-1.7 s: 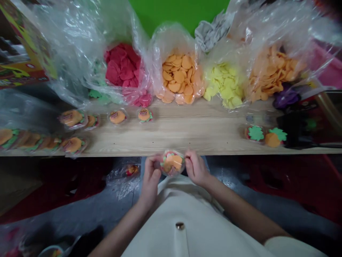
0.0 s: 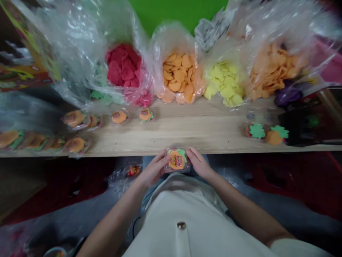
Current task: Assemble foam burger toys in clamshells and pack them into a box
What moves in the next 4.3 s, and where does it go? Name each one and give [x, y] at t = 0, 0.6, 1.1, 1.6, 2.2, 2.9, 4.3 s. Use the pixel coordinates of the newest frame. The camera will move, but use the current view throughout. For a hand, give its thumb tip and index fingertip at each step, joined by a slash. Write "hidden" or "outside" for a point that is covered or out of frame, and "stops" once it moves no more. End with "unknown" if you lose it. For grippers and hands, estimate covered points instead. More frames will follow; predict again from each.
foam burger in clear clamshell: [177, 161] [187, 132] [188, 127] [187, 129] [181, 132] [171, 131] [138, 107]
foam burger in clear clamshell: [256, 131] [256, 131] [256, 131] [256, 131] [256, 131] [256, 131] [235, 129]
left hand: [169, 152]/[174, 147] [193, 132]/[190, 129] [188, 123]/[190, 123] [188, 124]/[187, 125] [175, 130]/[174, 128] [165, 130]/[160, 125] [180, 146]/[182, 144]
right hand: [188, 150]/[187, 157] [270, 139]/[262, 142] unknown

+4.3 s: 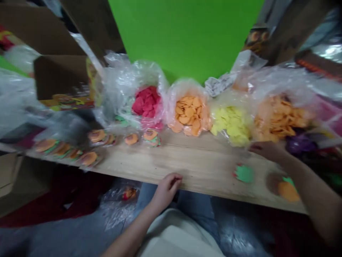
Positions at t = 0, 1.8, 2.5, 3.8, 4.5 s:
foam burger in clear clamshell: [244, 172] [200, 169] [201, 172] [200, 171] [182, 229]
left hand: [181, 181]/[184, 179] [193, 166]/[194, 162] [199, 172]/[196, 165] [194, 162]/[196, 165] [177, 213]/[181, 215]

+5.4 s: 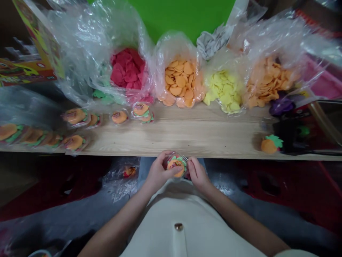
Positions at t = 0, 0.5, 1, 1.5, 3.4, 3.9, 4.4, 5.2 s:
foam burger in clear clamshell: [177, 166] [176, 146] [172, 145] [180, 189] [195, 137] [195, 137] [193, 136] [183, 132]
left hand: [182, 169]/[175, 155] [178, 146]/[167, 137] [174, 146]/[162, 135] [179, 182]/[181, 179] [194, 133]/[192, 131] [192, 133]/[193, 131] [192, 131]/[192, 128] [180, 131]/[178, 125]
right hand: [188, 163]/[187, 168] [187, 149]/[184, 154] [185, 145]/[184, 148] [190, 183]/[191, 186] unknown

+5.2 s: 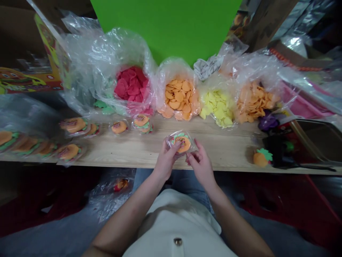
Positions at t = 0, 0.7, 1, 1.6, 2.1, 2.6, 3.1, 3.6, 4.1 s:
foam burger in clear clamshell: [182, 143] [172, 146] [166, 131] [169, 128] stops
foam burger in clear clamshell: [263, 157] [263, 157] [263, 157] [249, 154] [200, 148] [203, 148] stops
orange foam bun piece: [260, 160] [260, 160] [260, 160] [244, 157] [196, 145] [205, 144] [207, 146] [207, 146] [204, 147]
left hand: [179, 143]/[177, 137] [171, 143]/[168, 138] [169, 128]/[162, 127] [201, 155]/[199, 152] [197, 149]/[194, 147] [206, 147]/[203, 141] [204, 159]/[202, 141] [204, 164]/[204, 144] [206, 159]/[199, 136]
right hand: [187, 153]/[193, 140] [176, 156]/[172, 157] [198, 159]/[193, 159] [246, 132]/[244, 132] [213, 131]/[211, 132] [211, 130]/[210, 131] [216, 129]/[214, 126] [207, 160]/[212, 148] [221, 128]/[219, 125]

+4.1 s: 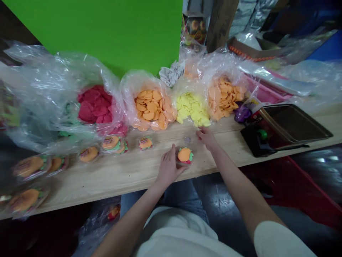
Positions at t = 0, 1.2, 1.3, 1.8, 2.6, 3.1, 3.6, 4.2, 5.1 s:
foam burger in clear clamshell: [185, 156] [184, 156] [181, 162] [150, 225] [143, 204] [145, 215] [146, 194] [154, 224] [158, 241]
left hand: [187, 168]/[175, 145] [177, 156]/[176, 156] [173, 159]/[174, 159] [148, 212]/[151, 211] [149, 204]/[147, 186] [149, 216]/[150, 198] [149, 193]/[142, 185] [149, 209]/[152, 208] [160, 228]/[163, 227]
right hand: [198, 131]/[197, 128] [194, 151]/[194, 156] [192, 158]/[191, 163] [160, 210]/[165, 213] [160, 192]/[162, 197] [158, 195]/[162, 199] [164, 187]/[164, 193] [167, 209]/[170, 213] [169, 230]/[170, 234]

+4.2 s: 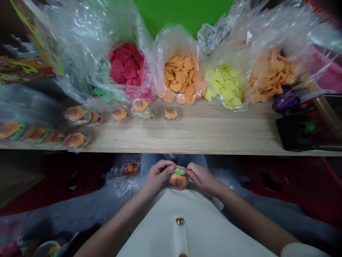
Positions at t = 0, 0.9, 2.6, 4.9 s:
foam burger in clear clamshell: [179, 178] [182, 190] [197, 130] [200, 120]
printed cardboard display box: [24, 54] [24, 54] hidden outside
left hand: [174, 167]/[176, 167] [183, 182]/[184, 182] [198, 126]/[197, 124] outside
right hand: [187, 171]/[189, 175] [188, 186]/[189, 189] unknown

